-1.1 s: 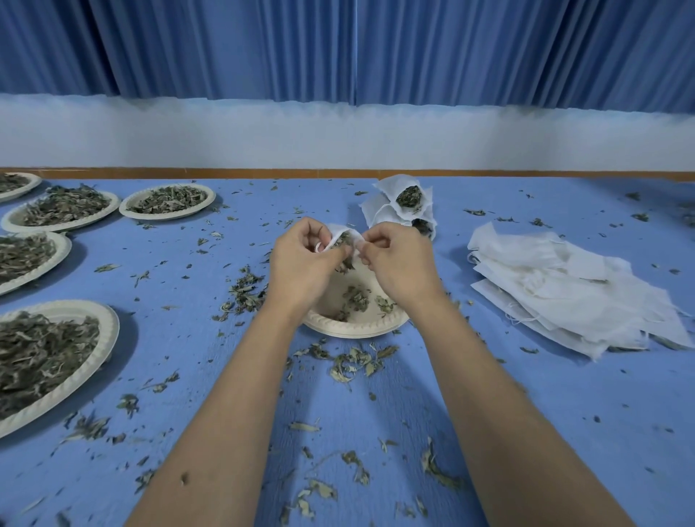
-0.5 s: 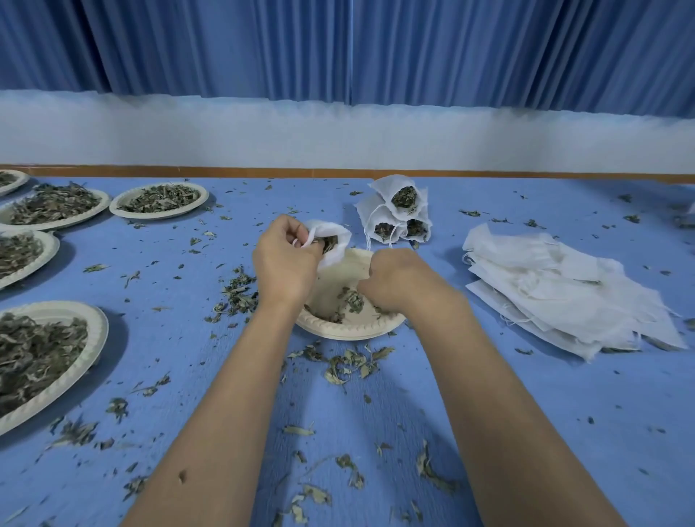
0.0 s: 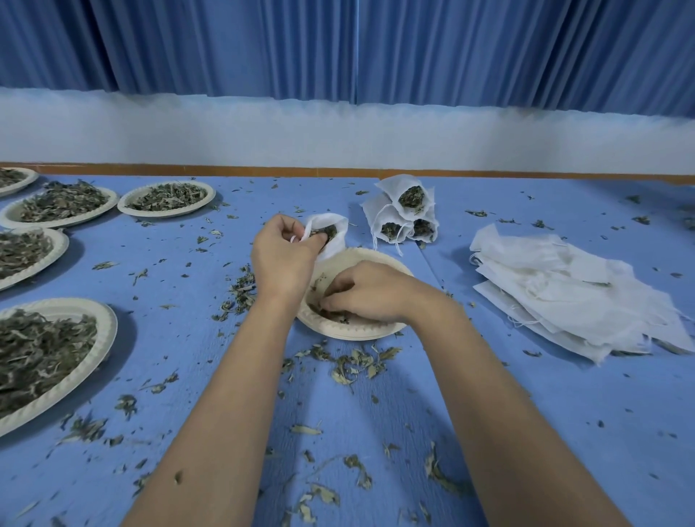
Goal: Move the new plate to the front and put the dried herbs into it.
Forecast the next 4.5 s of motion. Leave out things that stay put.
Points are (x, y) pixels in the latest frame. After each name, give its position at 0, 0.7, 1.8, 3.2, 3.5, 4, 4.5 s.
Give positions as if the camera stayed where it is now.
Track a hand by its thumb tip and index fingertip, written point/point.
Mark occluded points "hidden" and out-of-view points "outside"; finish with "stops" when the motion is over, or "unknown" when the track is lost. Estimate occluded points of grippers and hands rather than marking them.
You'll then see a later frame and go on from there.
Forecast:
white drawstring sachet: (326, 234) (332, 234) (326, 234) (350, 239) (351, 239) (357, 239) (345, 248)
pinch of dried herbs: (336, 311) (318, 303) hidden (363, 257) hidden hidden hidden
left hand: (324, 232)/(304, 236) (327, 216)/(312, 234) (314, 210)/(313, 230) (381, 265)/(363, 249) (381, 255)/(352, 251) (363, 245)/(347, 253) (325, 248)/(327, 248)
right hand: (318, 303)/(326, 307) (320, 307)/(304, 308) (317, 293)/(292, 302) (364, 237)/(362, 234) (363, 239)/(358, 239) (389, 217)/(389, 220) (363, 245)/(361, 252)

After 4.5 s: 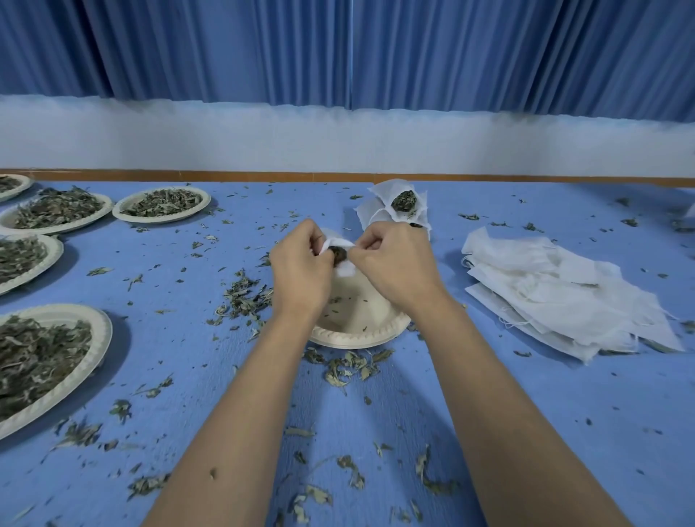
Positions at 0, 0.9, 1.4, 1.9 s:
white drawstring sachet: (338, 252) (353, 248) (377, 189) (469, 162)
left hand: (318, 253)/(321, 253) (326, 247)/(327, 237) (339, 198)/(350, 170) (450, 169)/(455, 164)
right hand: (356, 249)/(353, 256) (387, 250)/(383, 235) (390, 218)/(402, 215) (498, 183)/(482, 158)

